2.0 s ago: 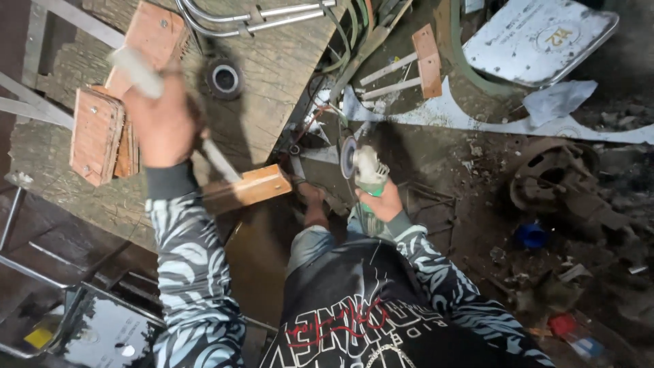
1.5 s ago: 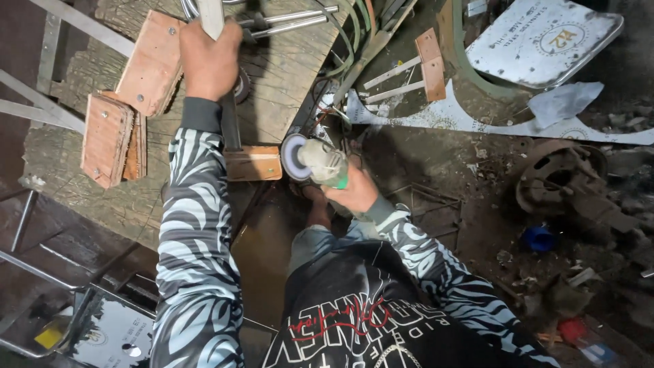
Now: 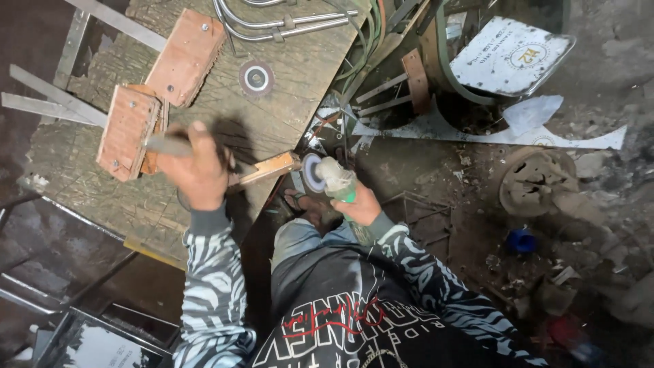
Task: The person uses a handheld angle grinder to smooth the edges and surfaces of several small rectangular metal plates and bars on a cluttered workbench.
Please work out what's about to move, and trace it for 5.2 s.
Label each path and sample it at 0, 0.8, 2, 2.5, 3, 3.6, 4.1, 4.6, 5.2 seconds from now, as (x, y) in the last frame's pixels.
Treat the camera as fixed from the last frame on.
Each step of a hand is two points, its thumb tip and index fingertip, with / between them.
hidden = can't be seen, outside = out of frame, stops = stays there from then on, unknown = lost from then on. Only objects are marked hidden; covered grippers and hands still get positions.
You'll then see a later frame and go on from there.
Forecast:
green and grey angle grinder: (338, 182) (357, 175) (358, 169) (356, 155) (349, 174) (336, 142) (339, 179) (321, 214) (299, 166)
plywood block on a flat metal bar: (266, 170) (299, 160) (298, 158) (287, 146) (278, 153) (274, 148) (268, 150) (270, 156) (264, 153)
worn brown sanding disc: (185, 199) (185, 199) (185, 199) (185, 199) (185, 199) (185, 199) (220, 215) (236, 226) (236, 226)
left hand: (201, 121)/(192, 132) (259, 145)/(259, 171) (260, 158)/(261, 185) (233, 73)/(243, 94) (194, 76)/(200, 86) (222, 201)/(191, 187) (250, 223)/(234, 221) (272, 231)/(261, 235) (280, 233)/(272, 240)
right hand: (329, 198)/(338, 178) (350, 197)/(354, 174) (352, 191)/(356, 170) (347, 177)/(355, 158) (343, 197)/(348, 184) (341, 167)/(337, 142) (339, 203)/(351, 179) (330, 231)/(342, 201) (323, 185)/(322, 152)

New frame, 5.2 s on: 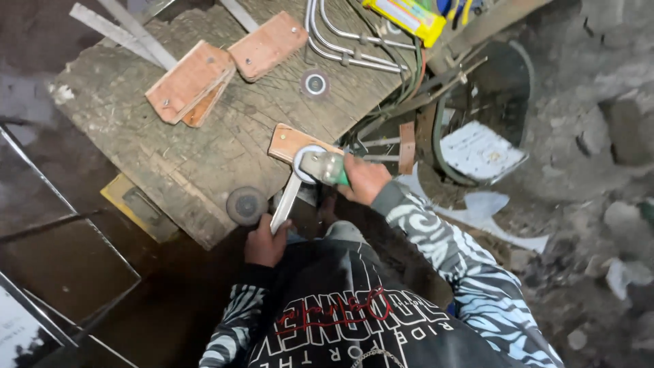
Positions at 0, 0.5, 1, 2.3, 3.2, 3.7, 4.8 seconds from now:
green and grey angle grinder: (325, 168) (367, 187) (356, 179) (395, 124) (365, 172) (326, 164) (355, 161)
plywood block on a flat metal bar: (298, 146) (306, 149) (308, 147) (350, 150) (320, 143) (305, 146) (320, 148)
left hand: (287, 221)/(273, 228) (283, 195)/(280, 203) (300, 172)/(296, 178) (374, 76)/(366, 96) (282, 89)/(293, 119) (277, 76)/(288, 103) (312, 118)/(289, 151)
right hand: (340, 190)/(349, 162) (396, 201)/(389, 172) (387, 189)/(380, 161) (396, 151)/(415, 133) (359, 197)/(376, 177) (326, 186)/(340, 158) (351, 185)/(366, 166)

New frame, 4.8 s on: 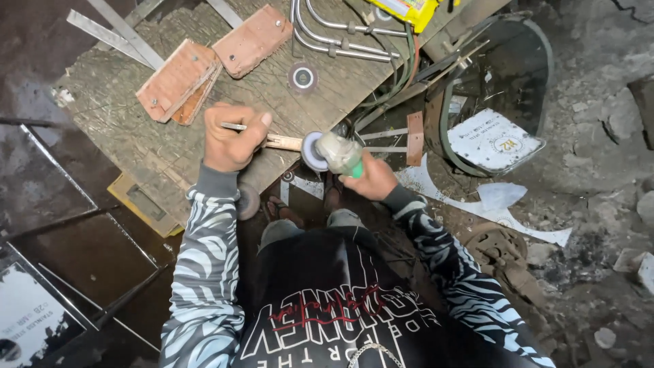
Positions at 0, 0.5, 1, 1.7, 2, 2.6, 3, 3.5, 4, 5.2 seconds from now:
green and grey angle grinder: (340, 155) (337, 169) (357, 186) (359, 157) (363, 156) (356, 189) (358, 190) (331, 201) (352, 189) (328, 215)
plywood block on a flat metal bar: (283, 143) (287, 139) (289, 147) (304, 158) (305, 157) (303, 158) (300, 168) (303, 170) (286, 158) (281, 152)
left hand: (272, 114)/(252, 148) (269, 100)/(248, 139) (266, 69)/(266, 92) (282, 51)/(286, 77) (282, 51)/(285, 77) (284, 52)/(288, 79) (262, 65)/(269, 86) (235, 89)/(246, 106) (205, 152)/(197, 169) (233, 205)/(215, 196)
right hand: (336, 180)/(353, 160) (336, 193)/(351, 170) (352, 209)/(366, 185) (364, 176)/(366, 155) (366, 174)/(360, 157) (352, 206)/(358, 184) (345, 205)/(356, 191) (318, 211)/(334, 197) (344, 210)/(356, 188) (322, 233)/(338, 214)

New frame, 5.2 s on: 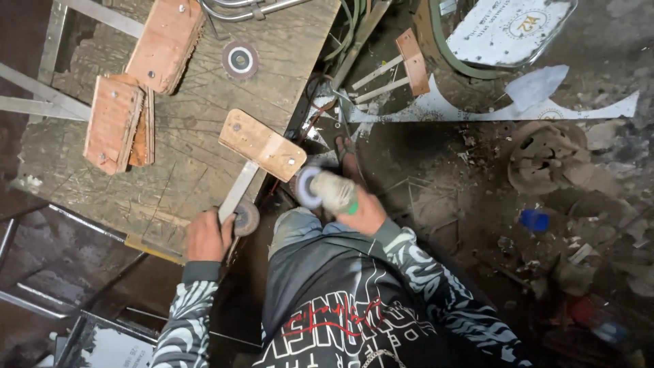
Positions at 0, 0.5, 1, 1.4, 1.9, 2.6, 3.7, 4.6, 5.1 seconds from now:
green and grey angle grinder: (334, 193) (336, 172) (327, 202) (345, 165) (355, 144) (361, 176) (358, 159) (368, 169) (326, 149)
plywood block on a flat metal bar: (262, 145) (267, 148) (267, 148) (264, 149) (297, 133) (297, 128) (291, 125) (229, 124) (224, 190)
left hand: (236, 218)/(216, 216) (258, 228)/(245, 229) (259, 229)/(249, 232) (251, 229)/(235, 233) (236, 175)/(213, 165) (263, 196)/(240, 197) (269, 198)/(253, 207) (205, 215)/(181, 230) (162, 211)/(159, 214)
right hand: (335, 214)/(345, 187) (328, 193)/(340, 164) (327, 224)/(337, 198) (340, 185)/(343, 167) (346, 158)/(350, 156) (350, 195)/(356, 183) (344, 177)/(357, 160) (364, 197)/(380, 172) (336, 173)/(338, 139)

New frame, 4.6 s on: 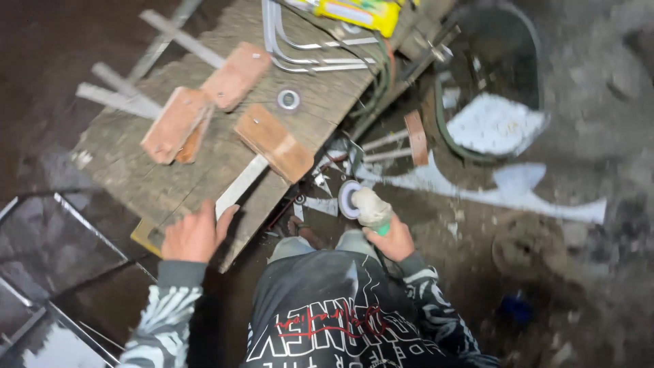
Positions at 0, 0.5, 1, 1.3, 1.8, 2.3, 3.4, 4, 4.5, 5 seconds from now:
green and grey angle grinder: (371, 209) (342, 181) (298, 153) (299, 194) (303, 168) (287, 236) (388, 162) (326, 193) (326, 209) (364, 193)
plywood block on a flat metal bar: (274, 143) (260, 190) (253, 205) (250, 192) (247, 190) (244, 188) (241, 175) (257, 192) (252, 194) (268, 198)
left hand: (236, 209)/(209, 220) (206, 196)/(202, 198) (233, 163)/(238, 175) (229, 168)/(233, 177) (194, 178)/(199, 178) (190, 180)/(198, 174) (50, 304)/(101, 276) (109, 240)/(151, 241) (119, 241)/(152, 243) (92, 260)/(128, 236)
right hand: (364, 231)/(380, 214) (346, 202)/(352, 176) (314, 175)/(321, 147) (317, 215)/(320, 186) (308, 194)/(316, 167) (304, 250)/(300, 219) (386, 184)/(391, 169) (341, 212)/(342, 180) (338, 225)/(342, 197) (367, 215)/(377, 188)

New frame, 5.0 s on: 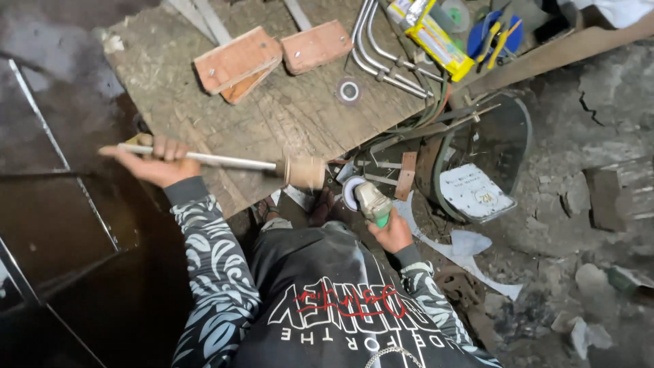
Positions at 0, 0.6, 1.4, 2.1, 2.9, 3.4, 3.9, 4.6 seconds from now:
green and grey angle grinder: (372, 202) (340, 204) (334, 130) (374, 177) (372, 187) (364, 194) (365, 202) (363, 206)
plywood block on a flat metal bar: (302, 171) (285, 163) (288, 158) (334, 137) (362, 150) (363, 149) (364, 145) (344, 162)
left hand: (104, 155)/(150, 146) (142, 147)/(164, 154) (148, 109)/(185, 128) (346, 117)/(334, 134) (359, 89)/(340, 130) (364, 71)/(338, 111) (346, 152)/(319, 169) (268, 139)/(272, 131)
right hand: (368, 223)/(383, 203) (339, 223)/(354, 203) (336, 154)/(353, 134) (356, 192)/(368, 187) (359, 202)/(374, 194) (355, 206)/(366, 198) (356, 217)/(364, 204) (356, 226)/(368, 214)

